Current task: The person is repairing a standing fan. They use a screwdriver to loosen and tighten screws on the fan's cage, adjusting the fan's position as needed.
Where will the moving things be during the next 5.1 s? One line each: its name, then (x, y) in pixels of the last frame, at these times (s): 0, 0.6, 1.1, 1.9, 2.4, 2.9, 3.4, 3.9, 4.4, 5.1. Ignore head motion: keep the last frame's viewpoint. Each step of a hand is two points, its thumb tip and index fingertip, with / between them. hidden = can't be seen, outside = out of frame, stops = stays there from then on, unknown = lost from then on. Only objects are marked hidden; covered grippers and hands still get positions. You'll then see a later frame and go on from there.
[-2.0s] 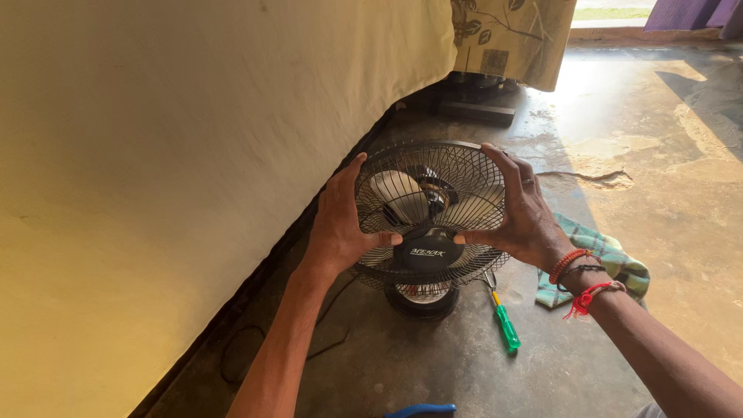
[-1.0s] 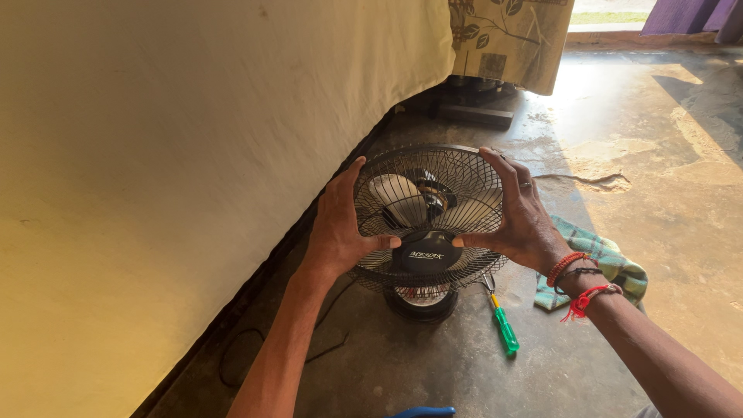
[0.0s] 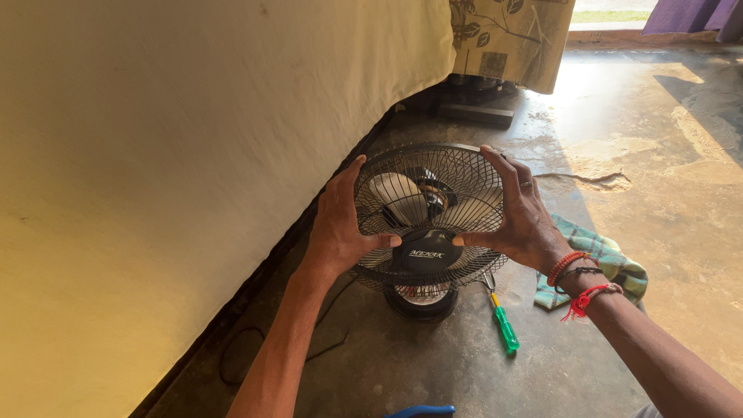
green-handled screwdriver: (502, 317) (502, 317) (502, 317) (502, 317) (502, 317) (502, 317) (497, 307) (534, 256) (529, 270) (538, 306)
left hand: (405, 251)/(360, 161) (392, 229)/(326, 170) (393, 224)/(329, 180) (455, 221)/(436, 127) (458, 247)/(440, 172) (437, 256)/(337, 238) (436, 263)/(347, 243) (433, 265)/(345, 242) (432, 268)/(346, 246) (404, 245)/(345, 233)
right hand: (455, 249)/(487, 150) (477, 235)/(516, 162) (487, 244)/(524, 178) (488, 256)/(529, 200) (491, 257)/(523, 208) (481, 266)/(539, 203) (490, 322)/(497, 292) (538, 260)/(525, 258) (514, 278)/(516, 261) (527, 222)/(507, 230)

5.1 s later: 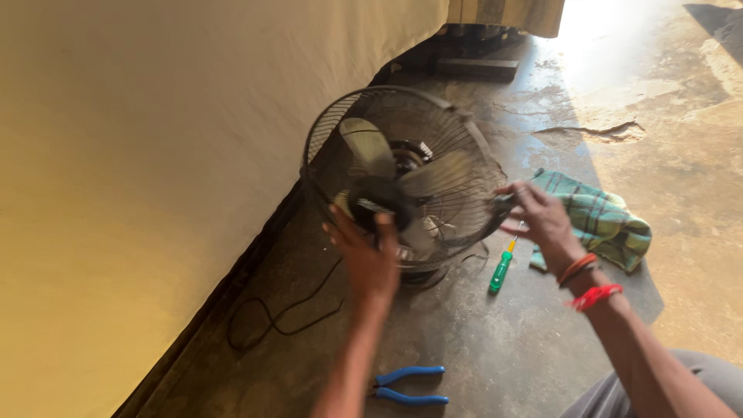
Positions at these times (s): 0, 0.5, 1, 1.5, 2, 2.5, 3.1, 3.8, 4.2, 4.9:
black wire-cage fan: (401, 186) (386, 190) (389, 191) (388, 192) (385, 190) (376, 196) (379, 195) (378, 198) (385, 199) (371, 207)
left hand: (385, 217)/(330, 208) (360, 210)/(314, 194) (409, 221)/(365, 192) (407, 219)/(371, 185) (390, 234)/(369, 230) (431, 153)/(317, 163) (412, 168)/(307, 152) (410, 173)/(306, 155) (423, 186)/(317, 160) (374, 216)/(299, 157)
right hand: (517, 185)/(498, 195) (486, 203)/(466, 200) (463, 207)/(475, 173) (477, 198)/(472, 186) (447, 228)/(461, 173) (428, 247)/(438, 188) (431, 268)/(444, 246) (439, 274)/(442, 233) (437, 284)/(443, 248) (424, 312)/(412, 254)

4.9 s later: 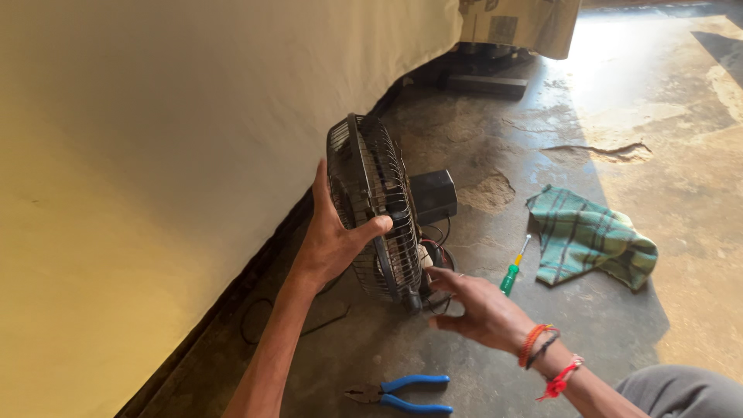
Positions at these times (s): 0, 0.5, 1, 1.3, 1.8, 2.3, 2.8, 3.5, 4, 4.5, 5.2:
black wire-cage fan: (387, 215) (382, 215) (392, 217) (393, 217) (394, 214) (415, 213) (431, 216) (428, 212) (438, 214) (410, 187) (437, 206)
left hand: (390, 223)/(319, 164) (363, 231)/(323, 167) (382, 238)/(336, 166) (384, 232)/(336, 171) (412, 267)/(350, 214) (455, 266)/(365, 194) (400, 230)/(460, 138) (408, 240)/(422, 140) (458, 244)/(459, 129) (511, 206)/(526, 153) (452, 240)/(479, 138)
right hand: (433, 322)/(424, 263) (442, 226)/(460, 168) (443, 228)/(456, 175) (448, 227)/(479, 179) (449, 212)/(466, 164) (461, 187)/(463, 157) (470, 198)/(475, 159) (464, 256)/(466, 179) (500, 240)/(500, 178) (499, 232)/(508, 163) (489, 243)/(507, 166)

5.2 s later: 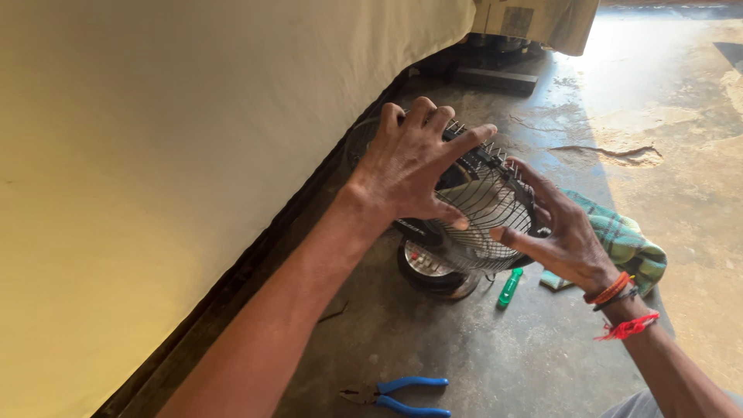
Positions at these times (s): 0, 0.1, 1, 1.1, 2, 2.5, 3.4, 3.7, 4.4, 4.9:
black wire-cage fan: (443, 201) (443, 203) (447, 205) (445, 203) (444, 205) (437, 200) (425, 190) (421, 195) (428, 182) (430, 185)
green-handled screwdriver: (513, 282) (513, 282) (513, 284) (518, 287) (534, 212) (560, 224) (534, 228) (518, 225) (535, 223) (524, 222)
left hand: (457, 236)/(491, 131) (457, 234)/(485, 136) (500, 171)/(486, 135) (488, 149)/(482, 134) (471, 133)/(464, 123) (467, 236)/(479, 137) (430, 195)/(469, 116) (450, 205)/(458, 126) (314, 125)/(330, 141) (332, 136)/(347, 147)
right hand: (497, 241)/(518, 161) (499, 240)/(519, 159) (505, 287)/(510, 277) (512, 295)/(516, 281) (530, 226)/(539, 215) (543, 223)/(539, 236) (512, 222)/(514, 228) (503, 226)/(499, 233) (526, 229)/(515, 234) (519, 237)/(509, 230)

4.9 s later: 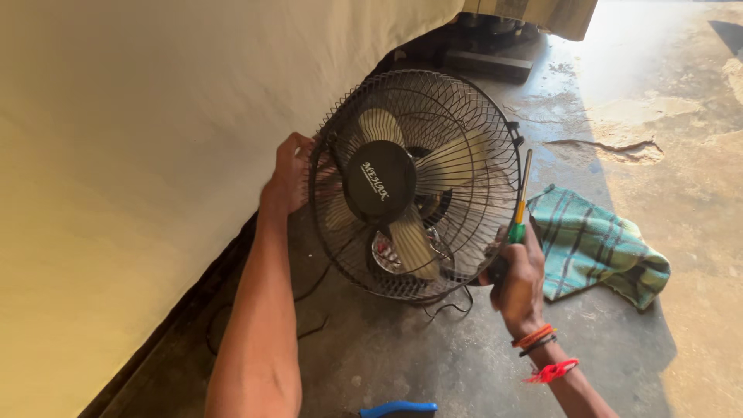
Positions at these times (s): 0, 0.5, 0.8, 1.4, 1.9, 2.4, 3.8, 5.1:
black wire-cage fan: (414, 189) (414, 181) (428, 197) (443, 211) (438, 210) (436, 210) (428, 192) (412, 187)
green-handled screwdriver: (515, 231) (541, 193) (561, 207) (592, 208) (543, 249) (554, 217) (558, 200) (492, 246)
left hand: (306, 138)/(325, 148) (295, 138)/(324, 158) (311, 163)/(316, 165) (319, 193)/(329, 195) (311, 194)/(338, 209) (305, 221)/(315, 230) (293, 204)/(321, 216) (288, 191)/(301, 189)
right hand: (511, 245)/(500, 236) (542, 205)/(530, 204) (561, 218)/(550, 221) (594, 212)/(574, 216) (538, 243)/(520, 246) (538, 210)/(513, 212) (548, 193)/(529, 197) (492, 235)/(476, 235)

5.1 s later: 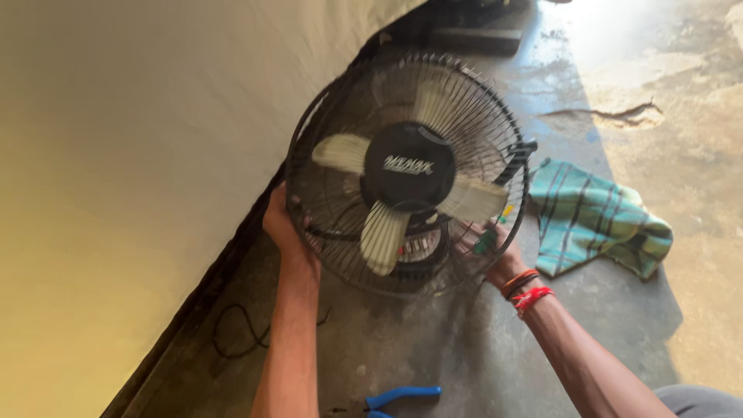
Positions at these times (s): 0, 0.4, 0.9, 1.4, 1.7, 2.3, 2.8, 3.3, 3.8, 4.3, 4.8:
black wire-cage fan: (407, 176) (398, 181) (400, 173) (404, 195) (404, 188) (409, 199) (406, 192) stops
green-handled screwdriver: (492, 232) (515, 111) (523, 123) (522, 158) (510, 202) (525, 208) stops
left hand: (281, 187)/(294, 184) (276, 191)/(294, 198) (329, 132)/(285, 127) (353, 204)/(294, 134) (350, 200)/(306, 105) (434, 189)/(400, 103) (438, 176)/(427, 117) (435, 168)/(442, 130) (446, 161)/(444, 132) (458, 161)/(444, 134) (459, 160)/(444, 134)
right hand: (492, 221)/(476, 222) (515, 104)/(499, 97) (504, 129)/(495, 114) (504, 160)/(499, 132) (493, 204)/(495, 173) (505, 212)/(521, 178) (521, 222)/(530, 191) (521, 222)/(526, 198) (524, 212)/(526, 192) (519, 221)/(527, 188) (527, 214)/(527, 196)

